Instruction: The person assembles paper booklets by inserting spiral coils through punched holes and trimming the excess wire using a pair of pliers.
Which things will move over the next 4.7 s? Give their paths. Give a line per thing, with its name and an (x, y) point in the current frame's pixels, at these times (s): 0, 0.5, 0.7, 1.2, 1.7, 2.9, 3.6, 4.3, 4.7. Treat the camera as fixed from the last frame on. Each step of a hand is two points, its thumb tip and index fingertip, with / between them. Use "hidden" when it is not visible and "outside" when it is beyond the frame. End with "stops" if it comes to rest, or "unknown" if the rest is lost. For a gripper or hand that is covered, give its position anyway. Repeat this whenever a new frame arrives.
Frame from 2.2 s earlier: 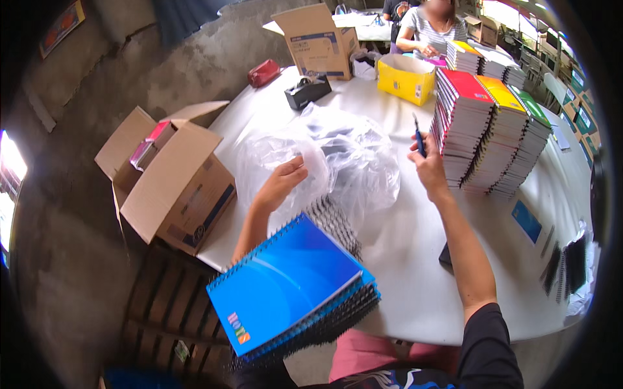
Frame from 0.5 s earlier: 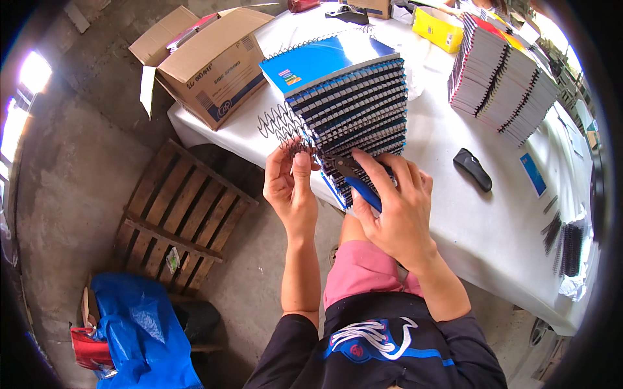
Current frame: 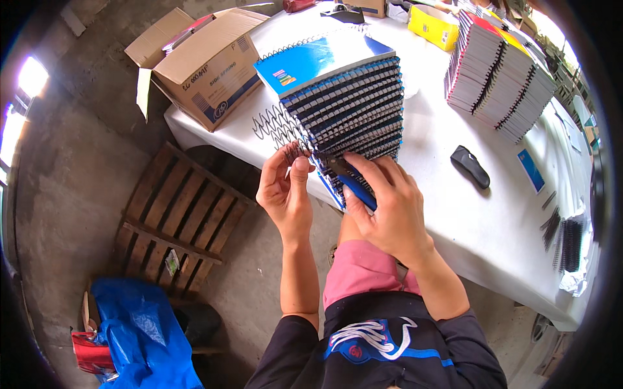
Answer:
blue-handled cutting pliers: (352, 179) (361, 180) (353, 171) (349, 170) (352, 164) (345, 159) (349, 149) (357, 152) (338, 145)
bunch of black spiral wire offcuts: (294, 152) (291, 154) (294, 157) (292, 157) (288, 181) (284, 175) (282, 178) (272, 164) (275, 163)
left hand: (299, 159)/(292, 144) (299, 161)/(292, 146) (300, 162)/(297, 150) (294, 165)/(295, 153) (259, 153)/(281, 148) (295, 152)/(293, 142) (252, 138)/(277, 126) (285, 137)/(283, 127) (290, 141)/(287, 128)
right hand: (351, 193)/(351, 157) (355, 190)/(365, 161) (353, 183)/(361, 150) (344, 188)/(353, 161) (348, 177)/(360, 143) (342, 177)/(348, 144) (349, 165)/(358, 126) (361, 167)/(360, 129) (345, 159)/(348, 125)

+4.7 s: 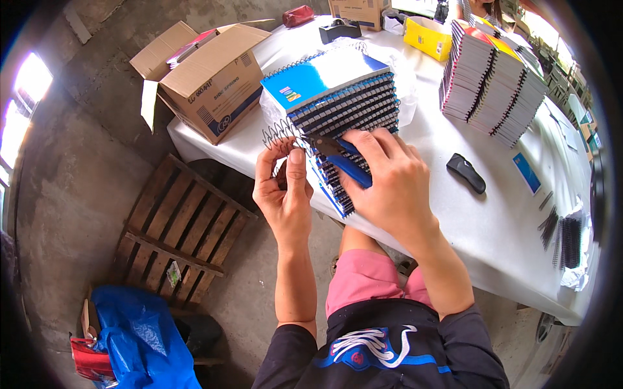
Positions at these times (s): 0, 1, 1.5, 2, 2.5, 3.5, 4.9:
blue-handled cutting pliers: (339, 156) (342, 147) (334, 150) (336, 139) (335, 143) (469, 202) (338, 159)
bunch of black spiral wire offcuts: (281, 173) (264, 155) (264, 157) (264, 158) (257, 161) hidden hidden
left hand: (295, 152)/(291, 140) (273, 135)/(272, 119) (279, 138)/(270, 121) (285, 142)/(269, 123) (266, 146)/(255, 127) (272, 137)/(278, 137) (294, 124)/(298, 93)
right hand: (346, 169)/(348, 136) (347, 162)/(349, 123) (340, 167)/(341, 135) (353, 157)/(349, 115) (346, 162)/(346, 125) (461, 204)/(470, 190) (337, 174)/(326, 140)

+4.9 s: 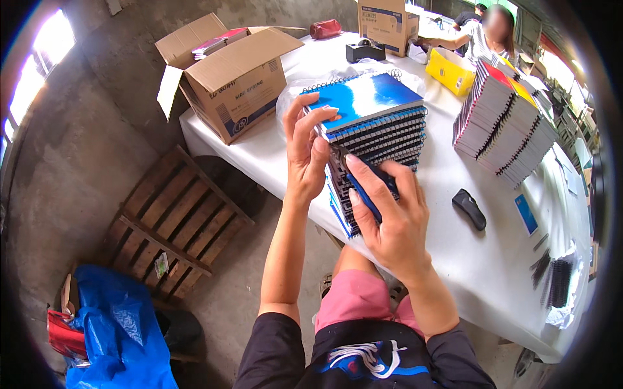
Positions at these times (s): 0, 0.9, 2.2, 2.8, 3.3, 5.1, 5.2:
blue-handled cutting pliers: (362, 182) (365, 188) (367, 199) (359, 207) (366, 201) stops
left hand: (326, 141)/(332, 111) (319, 129)/(333, 110) (312, 130)/(329, 110) (311, 132)/(319, 107) (308, 128)/(322, 107) (308, 128)/(321, 105) (321, 147)/(324, 104)
right hand: (358, 196)/(355, 163) (356, 199)/(359, 164) (363, 209)/(369, 176) (365, 208)/(356, 190) (361, 213)/(366, 184) (356, 217)/(356, 191) (361, 218)/(361, 193)

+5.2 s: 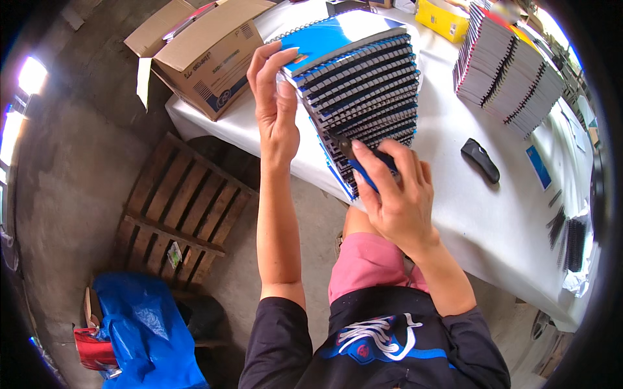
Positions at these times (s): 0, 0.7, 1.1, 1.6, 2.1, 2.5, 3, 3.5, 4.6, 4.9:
blue-handled cutting pliers: (362, 163) (386, 159) (431, 162) (410, 240) (410, 235) (410, 232) (403, 193) (375, 149) (370, 176) (375, 179)
left hand: (297, 101)/(294, 53) (346, 118)/(289, 46) (350, 139)/(290, 47) (329, 127)/(267, 58) (334, 137)/(283, 58) (295, 136)/(293, 53) (319, 110)/(298, 44) (315, 101)/(302, 46) (314, 105)/(296, 48) (316, 103)/(296, 48)
right hand: (361, 179)/(356, 149) (378, 172)/(381, 141) (420, 173)/(426, 143) (403, 250)/(399, 232) (430, 225)/(429, 208) (407, 240)/(402, 223) (394, 207)/(385, 181) (374, 173)/(354, 148) (361, 184)/(361, 158) (365, 190)/(374, 159)

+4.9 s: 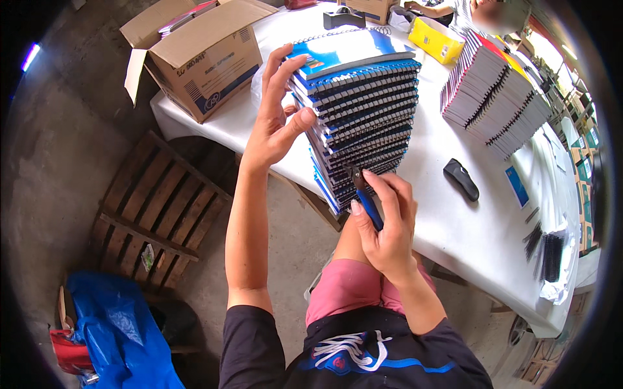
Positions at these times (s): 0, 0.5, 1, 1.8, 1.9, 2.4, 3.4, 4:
blue-handled cutting pliers: (366, 195) (351, 197) (358, 196) (355, 188) (357, 190) (362, 196) (353, 201) (355, 207)
left hand: (319, 118)/(304, 59) (317, 120)/(302, 59) (316, 118)/(300, 56) (315, 116)/(296, 52) (310, 106)/(287, 45) (306, 97)/(284, 44) (300, 98)/(284, 48) (307, 104)/(284, 42)
right hand: (356, 205)/(366, 176) (344, 206)/(340, 188) (349, 203)/(356, 176) (351, 199)/(351, 173) (348, 201)/(352, 175) (353, 206)/(360, 179) (345, 210)/(350, 184) (346, 216)/(355, 189)

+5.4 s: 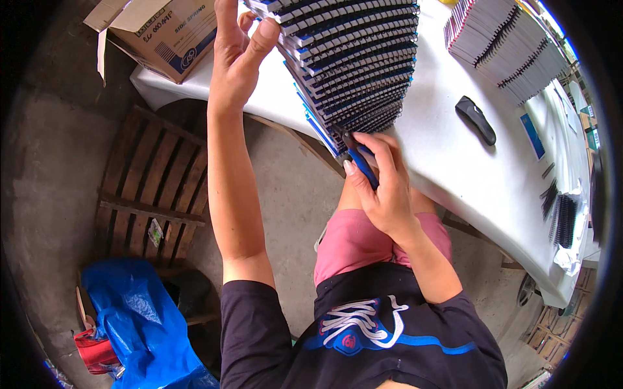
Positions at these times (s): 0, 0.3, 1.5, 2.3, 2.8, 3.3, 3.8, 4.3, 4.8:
blue-handled cutting pliers: (359, 158) (353, 155) (354, 161) (352, 163) (337, 158) (324, 153) (345, 163) (360, 169) (357, 165)
left hand: (272, 25)/outside (270, 23)/outside (258, 19)/outside (256, 16)/outside unknown
right hand: (349, 164)/(357, 136) (345, 162)/(351, 135) (348, 163)/(347, 146) (342, 171)/(344, 149) (300, 148)/(305, 132) (314, 163)/(317, 143) (334, 171)/(337, 150) (351, 177)/(357, 149) (348, 174)/(353, 147)

